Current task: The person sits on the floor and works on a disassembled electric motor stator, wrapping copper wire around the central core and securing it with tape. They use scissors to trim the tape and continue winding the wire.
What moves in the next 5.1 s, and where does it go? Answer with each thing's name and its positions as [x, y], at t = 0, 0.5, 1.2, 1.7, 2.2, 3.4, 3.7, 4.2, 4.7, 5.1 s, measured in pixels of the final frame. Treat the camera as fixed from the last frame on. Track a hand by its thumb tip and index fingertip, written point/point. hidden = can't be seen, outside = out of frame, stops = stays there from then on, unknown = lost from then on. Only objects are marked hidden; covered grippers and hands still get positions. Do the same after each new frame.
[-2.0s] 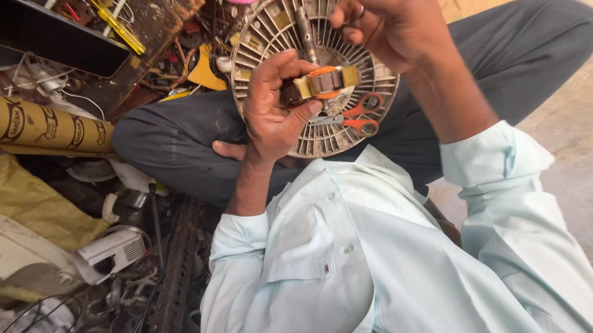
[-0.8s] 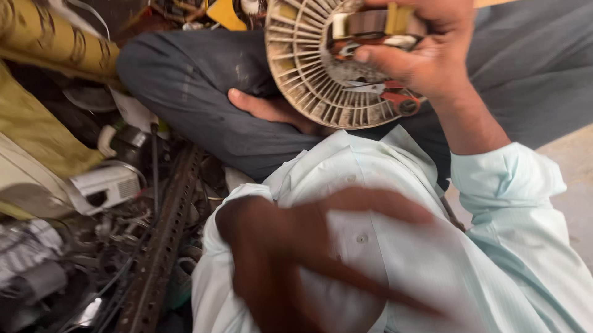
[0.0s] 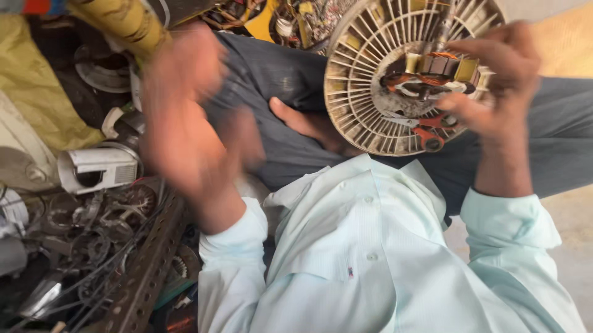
motor stator with shaft and copper windings: [432, 70] [424, 77] [424, 77] [424, 77] [424, 77] [424, 77] [424, 77] [424, 77] [422, 83] [402, 97]
orange-handled scissors: [419, 126] [414, 140] [408, 116] [391, 137] [418, 129] [407, 129] stops
small yellow insulating tape strip: hidden hidden hidden hidden [398, 145] [410, 111] [411, 97] [423, 92] [419, 87] [392, 102]
left hand: [250, 125]/[224, 83] [222, 10]/outside [282, 54]/[287, 32] [320, 110]/[333, 91] [392, 139]/[404, 122] [393, 107]/[393, 90] [401, 102]/[401, 89] [407, 103]/[423, 83] [398, 100]/[415, 42] [379, 107]/[375, 52]
right hand: [448, 103]/[465, 53] [429, 159]/[424, 139] [412, 139]/[414, 122] [393, 159]/[393, 138] [415, 127]/[386, 120] [426, 117]/[427, 108] [416, 114]/[421, 107] [419, 113]/[438, 90] [414, 106]/[451, 69] [398, 113]/[415, 77]

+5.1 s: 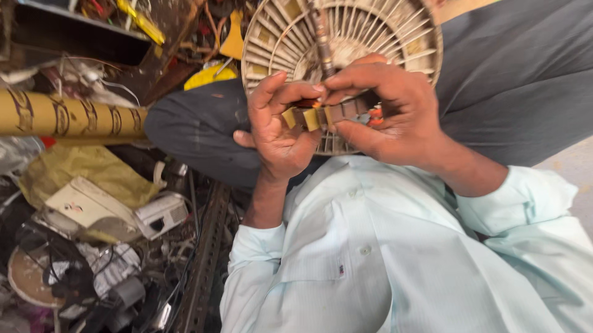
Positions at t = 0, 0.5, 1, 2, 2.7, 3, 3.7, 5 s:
motor stator with shaft and copper windings: [332, 111] [340, 119] [346, 96] [327, 116] [329, 106] [340, 99] [327, 95] [327, 95]
orange-handled scissors: [372, 117] [372, 117] [372, 117] [372, 117] [372, 117] [372, 117] [372, 117] [379, 134]
small yellow insulating tape strip: [327, 116] hidden hidden hidden [325, 106] [334, 103] [334, 150] [292, 138]
left hand: [324, 117]/[281, 73] [316, 128]/[316, 106] [321, 113]/[331, 108] [325, 136]/[316, 92] [330, 121]/[325, 117] [332, 113]/[330, 104] [323, 146]/[315, 140] [308, 153]/[288, 133]
right hand: [339, 124]/[337, 82] [337, 137]/[340, 83] [333, 118]/[338, 65] [335, 126]/[334, 89] [341, 116]/[346, 103] [350, 109]/[356, 92] [343, 173]/[356, 126] [400, 141]/[380, 118]

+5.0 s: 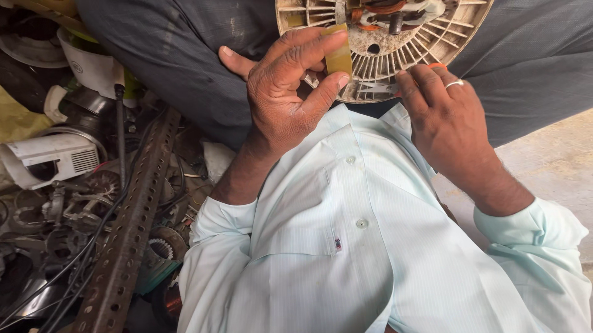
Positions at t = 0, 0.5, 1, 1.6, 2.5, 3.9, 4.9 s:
orange-handled scissors: [400, 86] [412, 95] [368, 107] [351, 109] [352, 108] [353, 106] [360, 100]
small yellow insulating tape strip: [337, 52] [337, 57] [337, 78] [338, 73] [339, 72] [338, 68] [342, 81]
left hand: [345, 78]/[339, 41] [341, 72]/[339, 42] [336, 67]/[314, 60] [342, 56]/[318, 29] [341, 56]/[318, 13] [338, 46]/[308, 6] [341, 65]/[318, 10]
right hand: [413, 100]/[404, 71] [408, 109]/[405, 70] [369, 149]/[356, 97] [353, 145]/[340, 94] [354, 141]/[341, 94] [353, 143]/[342, 90] [355, 132]/[348, 89]

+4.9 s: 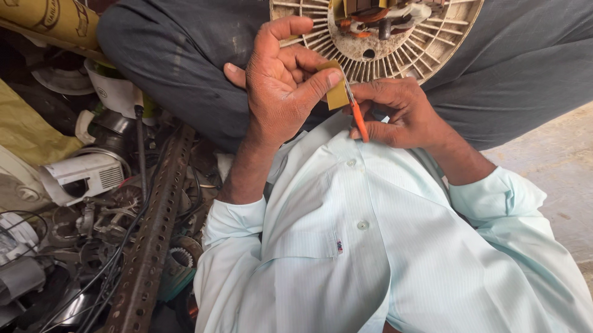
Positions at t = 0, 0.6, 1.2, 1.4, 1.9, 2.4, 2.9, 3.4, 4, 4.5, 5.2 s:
motor stator with shaft and copper windings: [382, 9] [382, 9] [382, 9] [382, 9] [382, 9] [382, 9] [382, 9] [382, 9] [382, 9] [378, 12] [378, 23]
orange-handled scissors: [354, 105] [353, 106] [352, 107] [353, 106] [356, 104] [365, 100] [368, 95] stops
small yellow insulating tape strip: [335, 87] [336, 87] [332, 84] [335, 83] [338, 93] [345, 101] [373, 86] [385, 63] [396, 38] [413, 37] [405, 32]
left hand: [333, 72]/[306, 23] [333, 69]/[301, 25] [330, 68]/[294, 22] [331, 69]/[299, 22] [339, 77]/[312, 32] [342, 85]/[325, 42] [360, 78]/[353, 68] [365, 67]/[361, 50] [390, 54]/[409, 27] [410, 55]/[427, 15] [405, 14]/outside
right hand: [354, 135]/[343, 94] [353, 139]/[343, 92] [352, 139]/[340, 96] [352, 138]/[342, 95] [353, 138]/[343, 94] [359, 128]/[354, 84] [389, 122]/[388, 80] [404, 65]/[414, 52] [404, 47]/[413, 36] [395, 68]/[434, 26] [389, 54]/outside

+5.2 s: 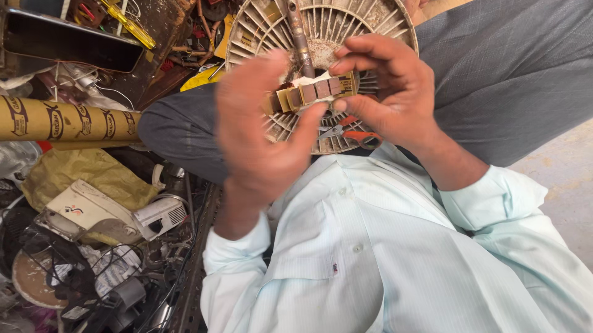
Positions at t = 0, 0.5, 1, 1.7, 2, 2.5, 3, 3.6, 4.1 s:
motor stator with shaft and copper windings: [310, 92] [367, 76] [355, 83] [307, 97] [310, 109] [297, 132] [294, 124] [312, 114] [315, 122]
small yellow insulating tape strip: [347, 84] hidden hidden [330, 88] [341, 91] hidden hidden hidden hidden
left hand: [311, 97]/[275, 62] [328, 102]/[329, 93] [332, 84]/[350, 96] [290, 97]/[286, 70] [312, 125]/[294, 107] [314, 130]/[283, 110] [321, 119]/[300, 108] [315, 112]/[317, 99] [324, 97]/[311, 101]
right hand: [340, 105]/[356, 40] [335, 100]/[348, 48] [328, 104]/[333, 60] [339, 96]/[329, 62] [350, 92]/[341, 63] [333, 116]/[336, 106] [323, 98]/[341, 74] [341, 101]/[349, 94] [334, 96]/[335, 94]

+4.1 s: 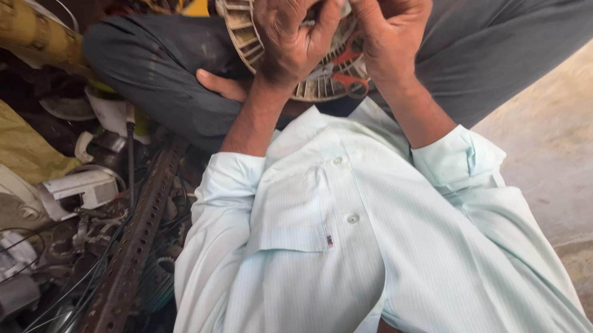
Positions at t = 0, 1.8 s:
motor stator with shaft and copper windings: [341, 7] outside
left hand: outside [313, 18]/outside

